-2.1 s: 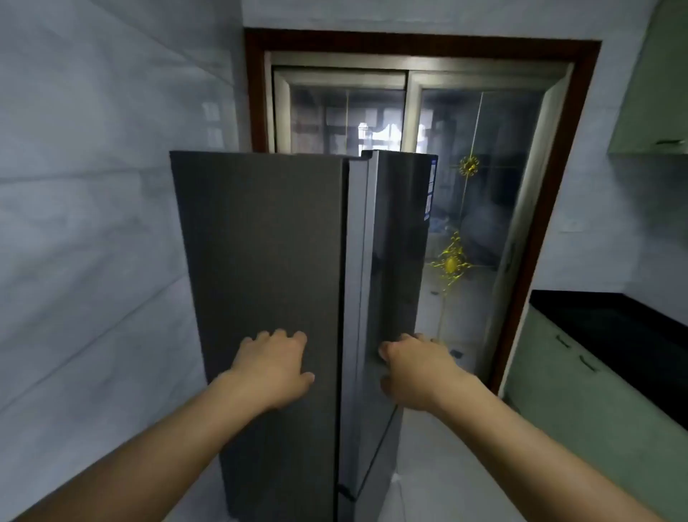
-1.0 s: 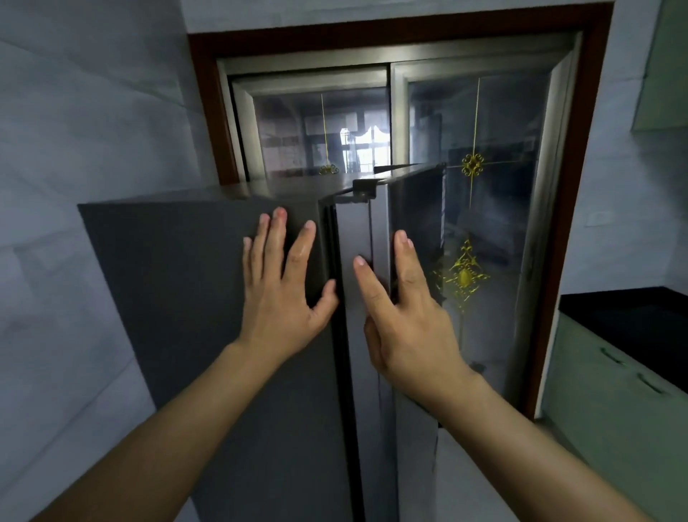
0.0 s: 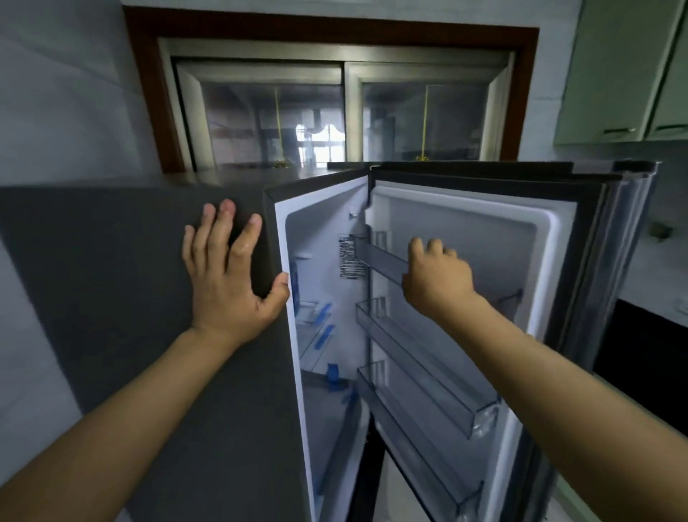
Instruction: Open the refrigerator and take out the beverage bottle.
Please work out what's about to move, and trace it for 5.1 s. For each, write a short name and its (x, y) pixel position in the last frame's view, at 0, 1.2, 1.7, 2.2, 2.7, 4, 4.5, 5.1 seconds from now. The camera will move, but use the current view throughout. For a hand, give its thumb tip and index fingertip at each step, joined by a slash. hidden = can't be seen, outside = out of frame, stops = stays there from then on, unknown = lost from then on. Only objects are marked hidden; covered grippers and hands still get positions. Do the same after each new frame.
dark gray upper refrigerator door: (473, 334) (401, 270) (401, 270) (401, 270) (401, 270) (542, 313) (596, 342) (477, 349)
blue beverage bottle: hidden (338, 264) (298, 272) (305, 272) (389, 279) outside outside outside
light blue bottle cap: hidden (333, 237) (291, 243) (299, 245) (388, 235) outside outside outside
left hand: (280, 268)/(250, 213) (282, 266)/(237, 230) (282, 261)/(220, 236) (285, 255)/(214, 242) (311, 251)/(263, 223) (591, 275)/(583, 271) (614, 256)/(562, 206) (419, 223)/(389, 168)
right hand: (413, 274)/(422, 248) (364, 271)/(367, 265) (284, 297)/(292, 281) (292, 306)/(293, 300) (366, 322)/(371, 292) outside outside/(675, 341) (622, 413)/(568, 359)

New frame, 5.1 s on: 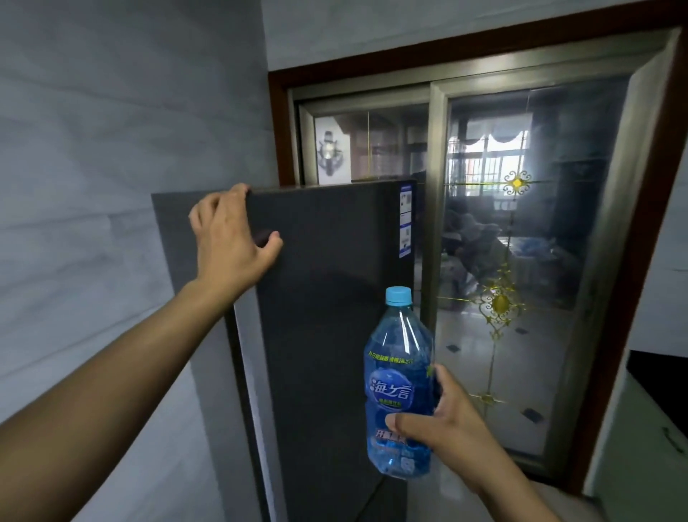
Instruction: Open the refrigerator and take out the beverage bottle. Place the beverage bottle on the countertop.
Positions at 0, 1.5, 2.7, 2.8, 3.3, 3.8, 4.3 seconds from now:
dark gray upper refrigerator door: (328, 344) (327, 391) hidden hidden hidden hidden hidden
blue beverage bottle: (399, 387) outside hidden hidden hidden hidden hidden
light blue bottle cap: (399, 295) outside hidden hidden hidden hidden hidden
left hand: (276, 231)/(244, 191) outside unknown
right hand: (386, 431)/(398, 379) outside unknown

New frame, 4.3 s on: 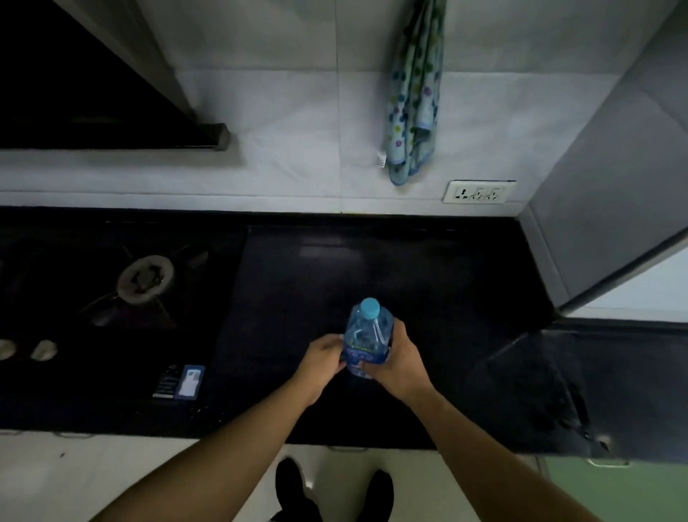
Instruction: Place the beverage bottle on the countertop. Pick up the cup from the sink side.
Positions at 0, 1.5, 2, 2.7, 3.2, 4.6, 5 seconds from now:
blue beverage bottle: (368, 339) (370, 324) stops
left hand: (345, 344)/(356, 344) (361, 409)/(360, 378) (436, 518)/(438, 476) outside outside outside outside
right hand: (356, 369)/(379, 321) (429, 433)/(440, 413) outside unknown

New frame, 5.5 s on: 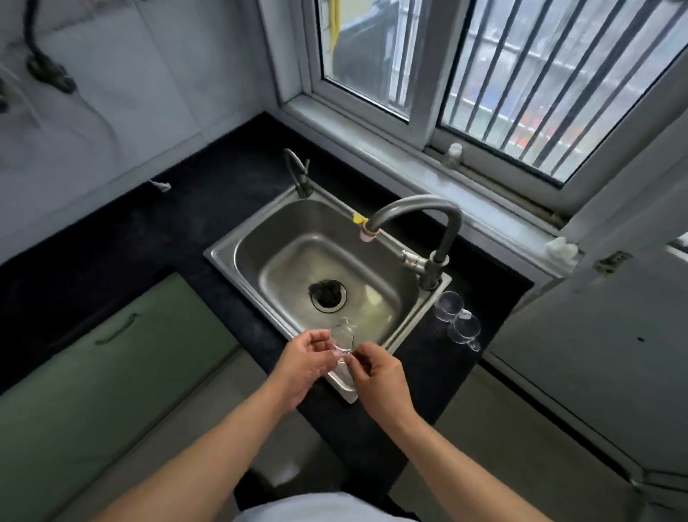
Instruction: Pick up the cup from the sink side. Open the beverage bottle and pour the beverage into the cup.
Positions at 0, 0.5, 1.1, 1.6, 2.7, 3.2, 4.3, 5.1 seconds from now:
small clear cup with handle: (342, 339) (97, 365) outside outside outside stops
left hand: (340, 358)/(334, 339) (94, 393)/(87, 376) outside outside outside outside outside outside
right hand: (346, 357)/(352, 369) (104, 394)/(107, 404) outside outside outside outside outside outside

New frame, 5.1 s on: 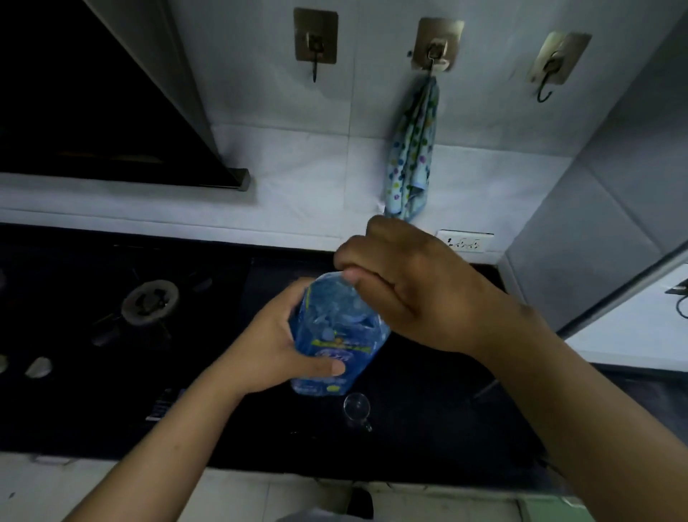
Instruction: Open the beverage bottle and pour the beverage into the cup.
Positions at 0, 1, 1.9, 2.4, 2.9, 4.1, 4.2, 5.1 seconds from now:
blue beverage bottle: (337, 334) (315, 383) (310, 424) (315, 425) (309, 429) (304, 432) stops
light blue bottle cap: hidden (389, 330) (434, 424) stops
left hand: (341, 366)/(333, 291) (319, 422)/(311, 363) (316, 457)/(304, 410) (317, 458)/(307, 410) (312, 462)/(301, 412) (307, 468)/(294, 417) stops
right hand: (349, 265)/(343, 267) (387, 338)/(384, 322) (415, 435)/(422, 412) stops

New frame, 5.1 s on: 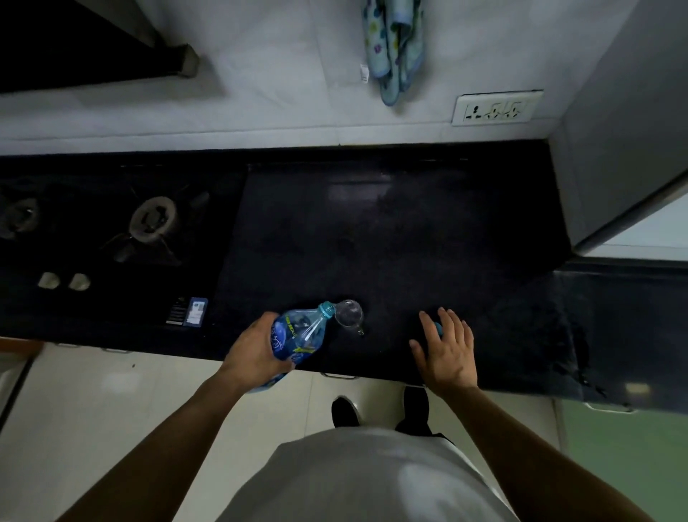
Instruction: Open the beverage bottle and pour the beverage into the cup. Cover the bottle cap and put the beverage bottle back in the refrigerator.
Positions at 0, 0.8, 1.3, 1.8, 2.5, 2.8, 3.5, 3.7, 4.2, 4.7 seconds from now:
blue beverage bottle: (295, 337) (308, 285) (277, 266) (263, 256) (333, 278) (352, 327) (465, 378) (369, 392) outside outside
light blue bottle cap: (439, 328) (324, 219) (277, 209) hidden hidden hidden (552, 311) (363, 276) outside hidden
left hand: (295, 369)/(283, 325) (318, 318)/(291, 263) (292, 303)/(260, 235) (279, 294)/(248, 217) (339, 322)/(340, 223) (333, 370)/(375, 263) (474, 419)/(451, 319) (398, 439)/(329, 339) outside unknown
right hand: (416, 339)/(428, 315) (326, 232)/(312, 208) (240, 158)/(327, 207) (220, 163)/(276, 186) (399, 140)/(448, 214) (390, 243)/(467, 257) (545, 232)/(605, 304) (448, 253)/(401, 305) (84, 497)/outside outside

